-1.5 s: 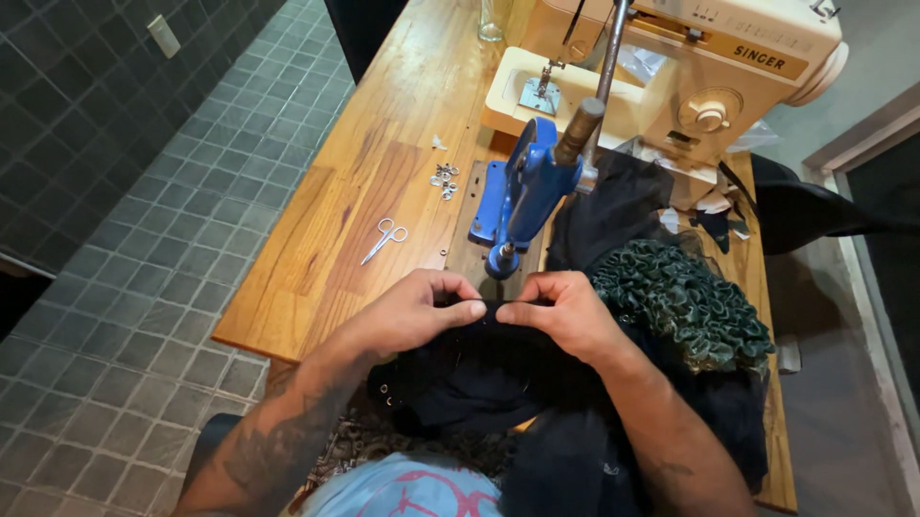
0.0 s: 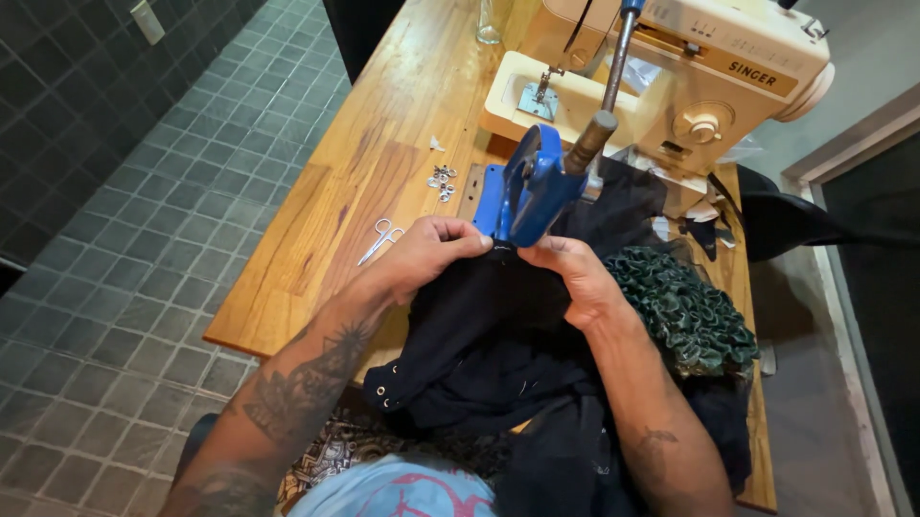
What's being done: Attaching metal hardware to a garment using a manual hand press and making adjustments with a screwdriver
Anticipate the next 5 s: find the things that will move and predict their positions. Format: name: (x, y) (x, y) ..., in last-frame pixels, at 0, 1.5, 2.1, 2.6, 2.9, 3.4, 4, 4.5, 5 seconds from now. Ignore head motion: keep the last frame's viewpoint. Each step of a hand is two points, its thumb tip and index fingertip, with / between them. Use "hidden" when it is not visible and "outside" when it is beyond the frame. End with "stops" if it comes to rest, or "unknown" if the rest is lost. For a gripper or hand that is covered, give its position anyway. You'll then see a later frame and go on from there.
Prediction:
left hand: (487, 247)/(483, 253) (505, 254)/(507, 246) (509, 250)/(500, 252) (503, 246)/(495, 254) (503, 247)/(494, 257) (501, 249)/(490, 258) (500, 249)/(492, 250) (503, 248)/(514, 237) (499, 246)/(519, 238)

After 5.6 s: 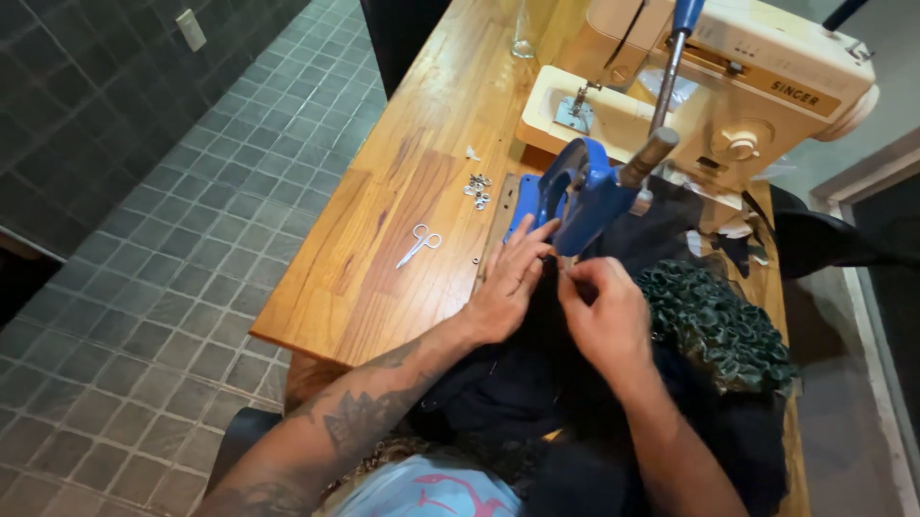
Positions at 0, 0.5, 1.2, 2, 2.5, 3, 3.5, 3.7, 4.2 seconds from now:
small silver scissors: (420, 244) hidden hidden hidden (526, 488) (586, 318) (589, 297) (587, 294) (582, 292)
black garment with metal snaps: (520, 368) (499, 394) (507, 391) (527, 367) (530, 359) (526, 362) stops
right hand: (559, 277)/(571, 273) (390, 264)/(392, 258) (358, 282)/(357, 267) unknown

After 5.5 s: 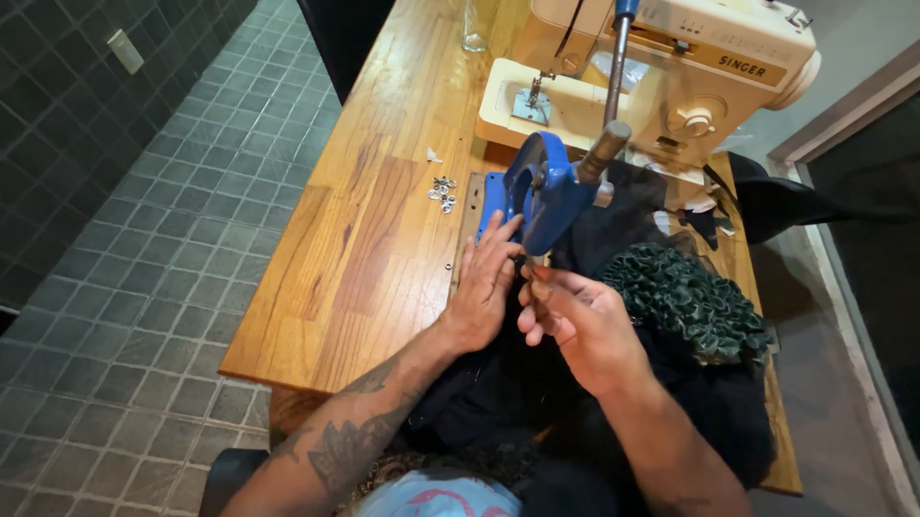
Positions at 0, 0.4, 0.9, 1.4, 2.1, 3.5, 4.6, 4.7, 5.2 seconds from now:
small silver scissors: (536, 294) (522, 293) (525, 295) (532, 294) hidden hidden (547, 279) (550, 279) (561, 280)
right hand: (537, 286)/(526, 271) (519, 310)/(521, 277) (523, 312)/(517, 287) (532, 308)/(533, 291) (547, 326)/(550, 307) (529, 270)/(522, 261) (531, 282)/(526, 272) (528, 279)/(530, 266) (551, 285)/(541, 263)

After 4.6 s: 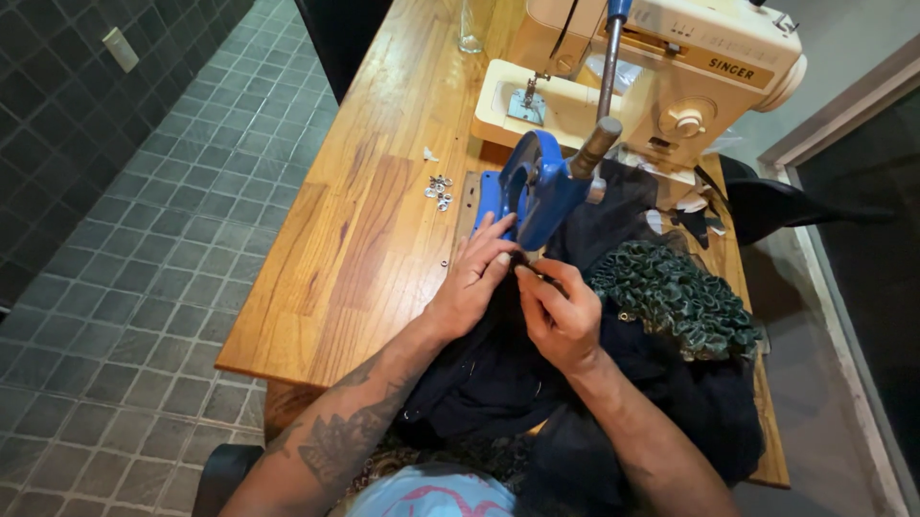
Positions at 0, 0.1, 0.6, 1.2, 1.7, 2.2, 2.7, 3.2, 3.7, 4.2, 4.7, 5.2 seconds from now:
small silver scissors: (540, 274) (543, 275) (555, 277) (559, 281) (558, 295) (550, 292) (548, 287) (547, 286) (540, 299) (538, 298) (392, 307) (366, 304)
black garment with metal snaps: (492, 365) (493, 364) (494, 360) (494, 361) (492, 362) (493, 361) (495, 359) (495, 360) (492, 361) (492, 362) (510, 341) (502, 343)
right hand: (525, 277)/(520, 267) (521, 275)/(524, 261) (544, 281)/(534, 259) (553, 304)/(552, 269) (557, 308)/(541, 288) (560, 278)/(532, 289) (556, 272)/(531, 281) (552, 271)/(529, 282) (535, 305)/(526, 289) (535, 308)/(526, 289) (414, 334)/(398, 316) (331, 313)/(331, 324)

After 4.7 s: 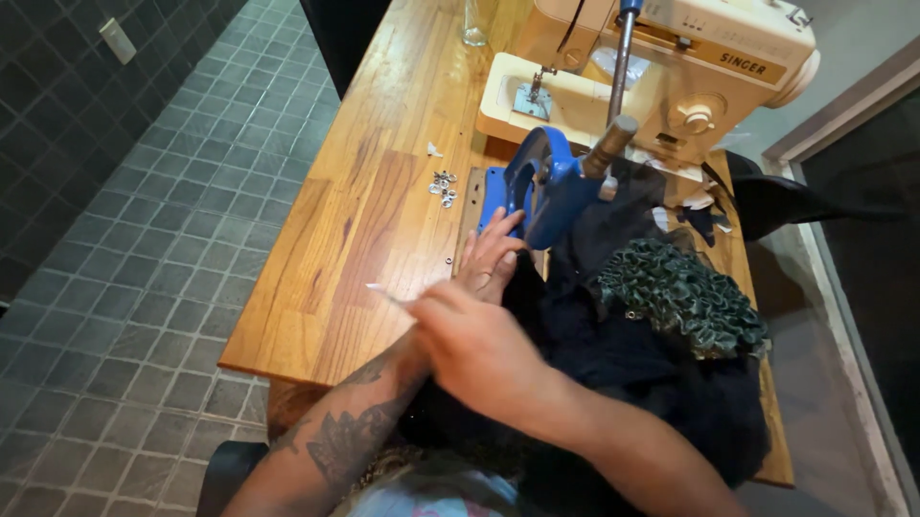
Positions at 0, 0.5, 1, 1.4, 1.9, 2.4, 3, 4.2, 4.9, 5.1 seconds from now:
small silver scissors: (400, 303) (372, 300) (352, 297) (352, 297) (352, 297) (352, 297) (352, 297) (352, 297) (352, 297) (351, 306)
black garment with metal snaps: (517, 337) (510, 344) (520, 397) (520, 346) (523, 339) (532, 338) (538, 331) (530, 336) (551, 326) (572, 299)
left hand: (512, 256)/(530, 255) (513, 252)/(530, 254) (517, 256)/(532, 255) (513, 250)/(527, 252) (517, 253)/(517, 248) (514, 243)/(510, 254) (522, 246)/(512, 258) (526, 254)/(515, 263) (355, 283)/(356, 275) (334, 310)/(341, 297)
right hand: (423, 331)/(406, 312) (336, 308)/(336, 320) (413, 322)/(412, 310) (536, 258)/(543, 248) (530, 259)/(536, 257) (535, 254)/(539, 259) (530, 251)/(541, 257) (536, 258)/(545, 259) (563, 250)/(535, 252) (589, 253)/(564, 256)

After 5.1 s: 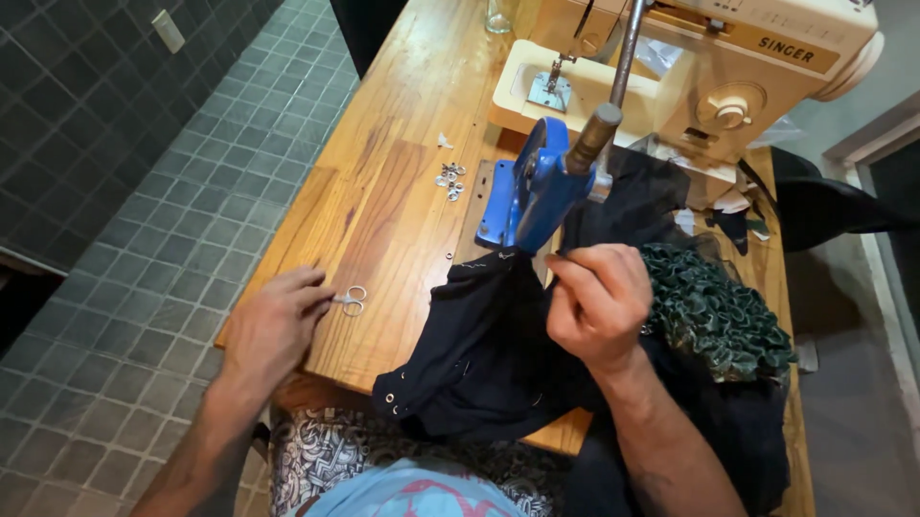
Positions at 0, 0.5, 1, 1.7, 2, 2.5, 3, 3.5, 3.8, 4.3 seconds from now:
small silver scissors: (345, 300) (420, 355) (490, 369) (513, 375) (553, 320) (557, 298) (556, 291) (552, 292) (538, 294) (535, 293)
black garment with metal snaps: (487, 353) (487, 353) (487, 353) (487, 353) (478, 370) stops
left hand: (323, 304)/(331, 291) (405, 346)/(412, 345) (481, 352)/(480, 348) (481, 355)/(499, 352) (498, 312)/(502, 282) (503, 303)/(516, 270) stops
right hand: (574, 263)/(545, 265) (436, 375)/(422, 361) (497, 386)/(501, 363) (522, 393)/(510, 341) (569, 342)/(550, 300) (565, 292)/(544, 271) (560, 277)/(538, 262) (549, 278)/(533, 263) (537, 305)/(528, 275) (540, 311)/(532, 283)

